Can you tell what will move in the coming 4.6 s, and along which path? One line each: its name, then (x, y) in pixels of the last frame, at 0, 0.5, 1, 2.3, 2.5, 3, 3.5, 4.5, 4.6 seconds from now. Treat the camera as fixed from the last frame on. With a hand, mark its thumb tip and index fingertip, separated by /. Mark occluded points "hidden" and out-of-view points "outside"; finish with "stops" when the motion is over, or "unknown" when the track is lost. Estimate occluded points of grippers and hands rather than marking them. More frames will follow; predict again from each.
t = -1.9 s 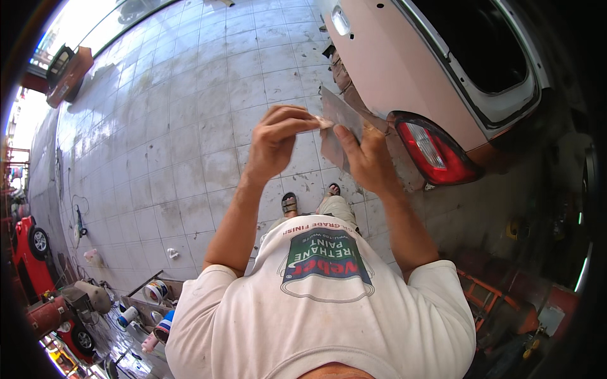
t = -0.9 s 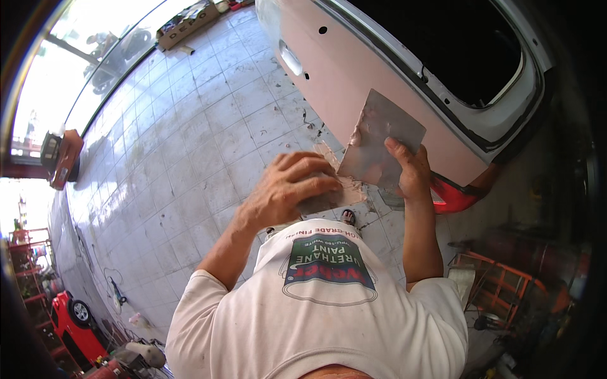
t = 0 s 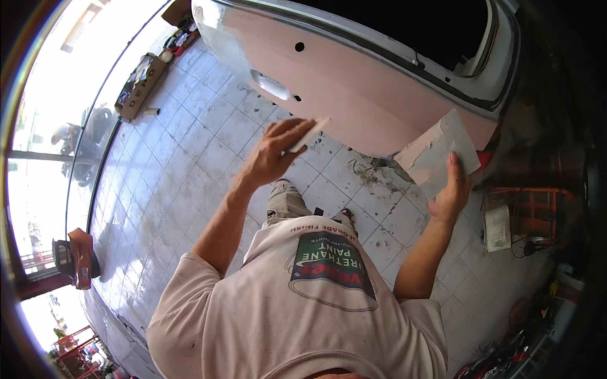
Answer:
metal putty spreader: (307, 135) (331, 58) (313, 36) (336, 54) (339, 85) (301, 59) (315, 56) (308, 64) (298, 61)
metal putty spreader: (437, 154) (364, 270) (376, 262) (371, 265) (374, 262) (377, 267) (376, 267) (383, 258) (385, 254)
left hand: (304, 149)/(317, 127) (318, 58)/(337, 49) (304, 42)/(314, 34) (327, 55)/(338, 51) (323, 77)/(340, 76) (290, 62)/(309, 51) (300, 56)/(318, 50) (295, 62)/(310, 54) (286, 61)/(301, 53)
right hand: (446, 157)/(449, 149) (367, 263)/(366, 266) (382, 260)/(380, 260) (374, 258)/(372, 261) (377, 255)/(374, 258) (379, 260)/(377, 262) (376, 263)/(373, 265) (384, 255)/(378, 260) (387, 250)/(381, 254)

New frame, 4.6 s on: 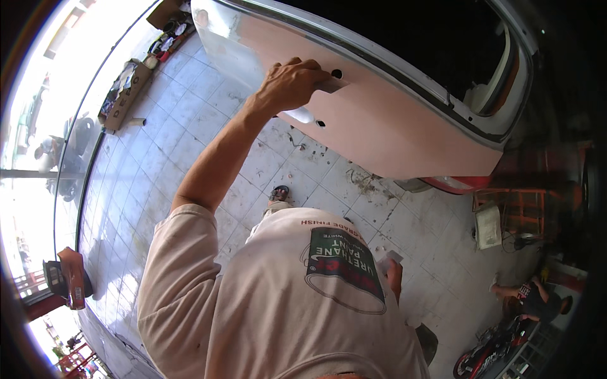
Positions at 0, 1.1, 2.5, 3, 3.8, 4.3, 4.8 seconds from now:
metal putty spreader: (323, 81) (257, 39) (239, 230) (222, 321) outside (192, 374) outside
metal putty spreader: (390, 261) (373, 238) (268, 274) outside outside outside (200, 374)
left hand: (310, 81)/(327, 74) (237, 38)/(262, 34) (230, 224)/(244, 241) (220, 310)/(221, 321) outside outside outside
right hand: (392, 257)/(386, 260) (376, 229)/(374, 234) (270, 282)/(278, 274) outside outside outside (194, 374)/(208, 377)

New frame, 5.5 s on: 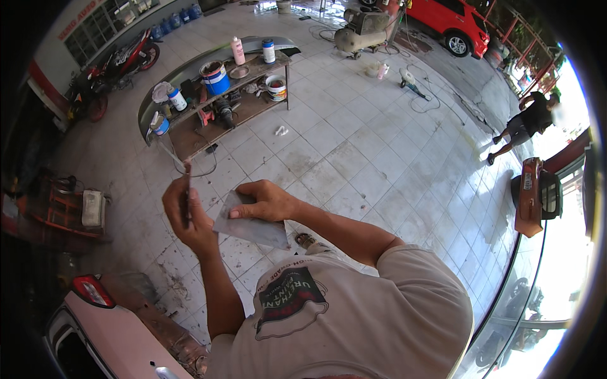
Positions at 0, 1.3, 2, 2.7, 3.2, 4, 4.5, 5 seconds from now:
metal putty spreader: (188, 194) (164, 208) (226, 243) (149, 266) (154, 272) (220, 285) (200, 262) (161, 273)
metal putty spreader: (250, 221) (219, 187) (215, 203) (189, 214) (180, 234) (197, 265) (178, 220) (216, 239)
left hand: (196, 196)/(187, 186) (165, 218)/(158, 204) (225, 230)/(226, 228) (155, 281)/(157, 254) (177, 276)/(161, 266) (220, 279)/(219, 262) (210, 276)/(198, 267) (169, 282)/(162, 279)
right hand: (231, 203)/(239, 196) (219, 174)/(217, 177) (210, 206)/(211, 204) (183, 215)/(182, 206) (176, 236)/(173, 220) (196, 269)/(194, 265) (178, 219)/(179, 219) (217, 239)/(209, 238)

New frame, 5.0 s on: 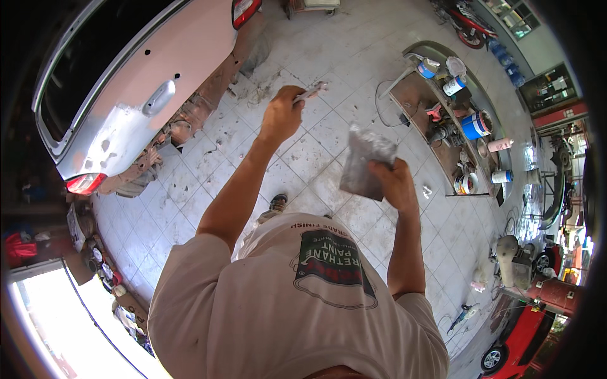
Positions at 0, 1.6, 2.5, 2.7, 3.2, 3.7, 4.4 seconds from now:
metal putty spreader: (309, 92) (350, 148) (318, 98) (287, 66) (322, 98) (335, 47) (345, 67)
metal putty spreader: (367, 163) (371, 110) (325, 109) (301, 140) (354, 73) (353, 61) (407, 119)
left hand: (300, 101)/(302, 92) (349, 151)/(348, 142) (320, 109)/(315, 105) (279, 45)/(286, 46) (347, 73)/(347, 76) (324, 47)/(330, 45) (348, 68)/(345, 71)
right hand: (371, 166)/(365, 153) (393, 104)/(366, 94) (332, 106)/(327, 101) (320, 118)/(305, 126) (363, 64)/(352, 67) (355, 50)/(351, 55) (413, 119)/(414, 123)

